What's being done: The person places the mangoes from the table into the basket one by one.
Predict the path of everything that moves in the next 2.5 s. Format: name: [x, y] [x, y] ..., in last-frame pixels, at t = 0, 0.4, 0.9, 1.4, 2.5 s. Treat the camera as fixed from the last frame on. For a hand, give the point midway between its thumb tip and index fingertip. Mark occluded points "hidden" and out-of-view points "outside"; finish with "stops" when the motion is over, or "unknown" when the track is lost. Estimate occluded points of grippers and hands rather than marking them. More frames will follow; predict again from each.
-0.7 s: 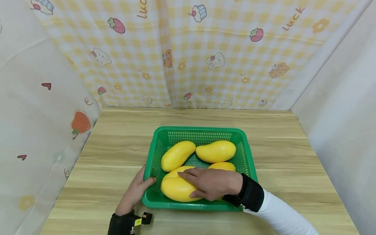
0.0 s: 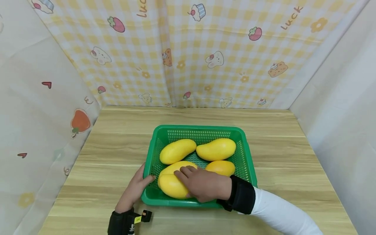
yellow mango: [176, 172] [175, 169] [175, 167] [175, 167] [178, 163]

